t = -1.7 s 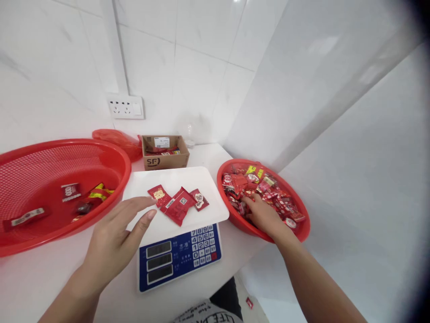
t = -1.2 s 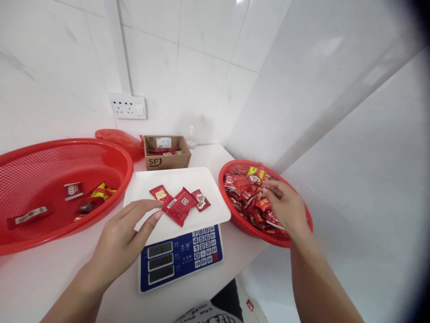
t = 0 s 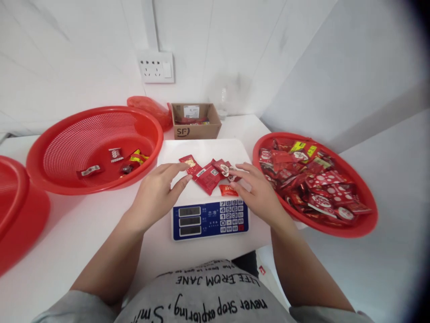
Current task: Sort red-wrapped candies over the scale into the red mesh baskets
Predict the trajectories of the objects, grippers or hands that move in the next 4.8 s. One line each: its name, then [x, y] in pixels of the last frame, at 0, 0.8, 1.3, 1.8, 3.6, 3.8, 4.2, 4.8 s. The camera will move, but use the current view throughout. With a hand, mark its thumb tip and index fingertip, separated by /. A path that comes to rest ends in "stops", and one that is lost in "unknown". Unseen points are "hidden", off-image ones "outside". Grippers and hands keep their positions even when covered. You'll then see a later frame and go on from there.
red mesh basket: [96, 149] [96, 149] [96, 149] [96, 149] hidden outside stops
red mesh basket: [9, 199] [9, 199] [9, 199] [9, 199] hidden [82, 143] [94, 143] [103, 138]
dark red candy with white heart: [224, 168] [220, 158] stops
left hand: [189, 176]/[189, 167] [197, 187]/[198, 171] stops
right hand: [232, 182]/[227, 173] [222, 169]/[218, 158] [229, 183]/[226, 169] [244, 183]/[238, 171] [249, 197]/[243, 193] [250, 198]/[243, 193] [245, 196]/[237, 193] [244, 195]/[236, 192]

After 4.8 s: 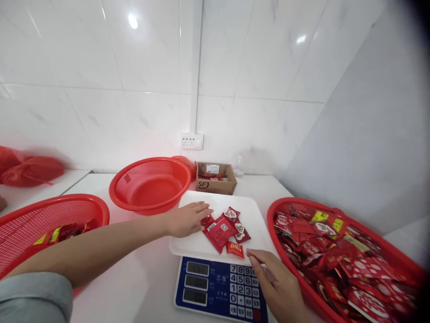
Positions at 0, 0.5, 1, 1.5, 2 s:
small red candy with yellow label: [206, 220] [180, 209] [153, 197] stops
large red packet with QR code: [220, 231] [220, 231] [224, 231] [203, 201] [164, 194]
left hand: [203, 227]/[212, 212] [184, 197]/[195, 190] [214, 230]/[218, 209] [198, 206]/[205, 190] [212, 230]/[215, 203]
right hand: [253, 258]/[247, 254] [277, 261]/[269, 255] [274, 251]/[266, 236] [273, 254]/[267, 238] [273, 255]/[267, 239]

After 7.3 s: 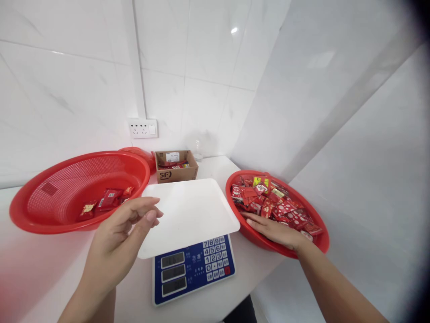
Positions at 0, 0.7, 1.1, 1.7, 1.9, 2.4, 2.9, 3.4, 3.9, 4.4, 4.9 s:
red candy with round white label: hidden hidden [212, 206] [173, 211] [171, 213] [173, 214] [177, 229] [177, 229] [177, 229] [177, 229] [174, 221]
dark red candy with white heart: hidden [259, 208] [229, 200] [206, 203] [204, 208] [217, 205] [214, 213] stops
small narrow red candy: hidden hidden hidden [164, 202] [164, 202] [177, 204] hidden hidden hidden hidden [176, 207]
left hand: [155, 211]/[157, 203] [162, 214]/[164, 204] [186, 221]/[187, 204] [171, 202]/[172, 210] [171, 198]/[168, 206] [178, 209]/[176, 205] [176, 221]/[180, 214] [176, 220]/[176, 207] [176, 221]/[178, 208] [183, 238]/[190, 223] [170, 223]/[179, 221]
right hand: [247, 219]/[240, 213] [253, 207]/[253, 197] [219, 205]/[220, 192] [203, 208]/[198, 194] [204, 210]/[202, 192] [214, 220]/[214, 194] [251, 221]/[245, 215] [249, 221]/[243, 216] [248, 218]/[244, 219] [222, 206]/[217, 193] [245, 216]/[239, 211]

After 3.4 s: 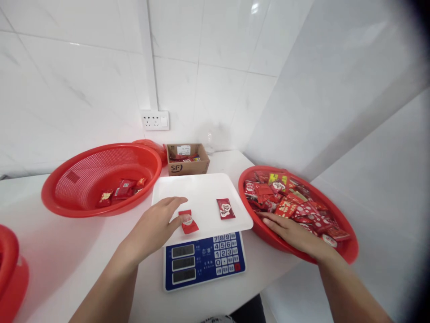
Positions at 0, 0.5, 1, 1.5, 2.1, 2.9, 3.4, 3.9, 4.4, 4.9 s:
dark red candy with white heart: [226, 209] [226, 209] [226, 209] [226, 209] [226, 209] [226, 209] [217, 212] stops
left hand: [187, 213]/[187, 201] [187, 215]/[189, 201] [194, 231]/[201, 217] [181, 216]/[190, 214] [176, 206]/[180, 200] [190, 227]/[191, 229] [186, 226]/[193, 226] [186, 221]/[190, 211] [184, 221]/[190, 208] [190, 218]/[194, 205]
right hand: [263, 220]/[257, 213] [262, 216]/[257, 217] [235, 203]/[230, 189] [258, 213]/[252, 208] [257, 217]/[249, 211] [227, 191]/[223, 184] [221, 217]/[215, 203] [262, 220]/[252, 210] [263, 218]/[251, 213] [248, 202]/[247, 194]

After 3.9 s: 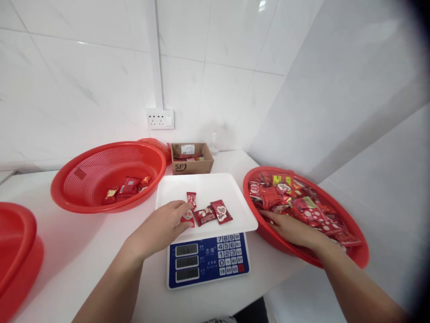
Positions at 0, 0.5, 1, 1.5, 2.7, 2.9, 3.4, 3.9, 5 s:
long red packet with gold characters: hidden hidden [261, 201] [235, 215] [216, 203] stops
red KitKat packet: hidden hidden hidden hidden hidden hidden hidden [235, 230] [222, 200]
left hand: [190, 220]/[194, 210] [189, 220]/[194, 207] [194, 217]/[198, 204] [196, 223]/[202, 209] [187, 207]/[189, 204] [185, 205]/[186, 202] [187, 213]/[189, 207] [212, 222]/[213, 216] [192, 208]/[191, 196]
right hand: [268, 221]/[256, 211] [268, 219]/[255, 214] [254, 203]/[252, 195] [232, 201]/[230, 184] [267, 218]/[259, 215] [265, 220]/[257, 215] [272, 225]/[263, 214] [242, 220]/[233, 198] [222, 206]/[218, 200]

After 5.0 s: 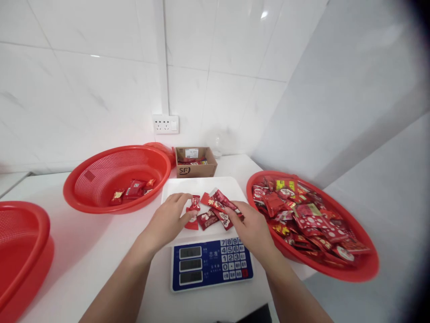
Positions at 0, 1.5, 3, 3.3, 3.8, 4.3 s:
red KitKat packet: [225, 203] [203, 200] stops
dark red packet with pale lettering: hidden hidden hidden [252, 224] [217, 223] [210, 221]
slim red and white checkered candy: hidden hidden [276, 225] [269, 217] [239, 221] [244, 210]
left hand: [196, 210]/[195, 199] [208, 232]/[209, 209] [211, 233]/[212, 211] [220, 229]/[221, 211] [221, 231]/[219, 235] [203, 214]/[203, 211]
right hand: [226, 208]/[221, 203] [267, 224]/[258, 221] [280, 228]/[274, 220] [263, 222]/[264, 219] [224, 225]/[217, 218] [231, 209]/[229, 203]

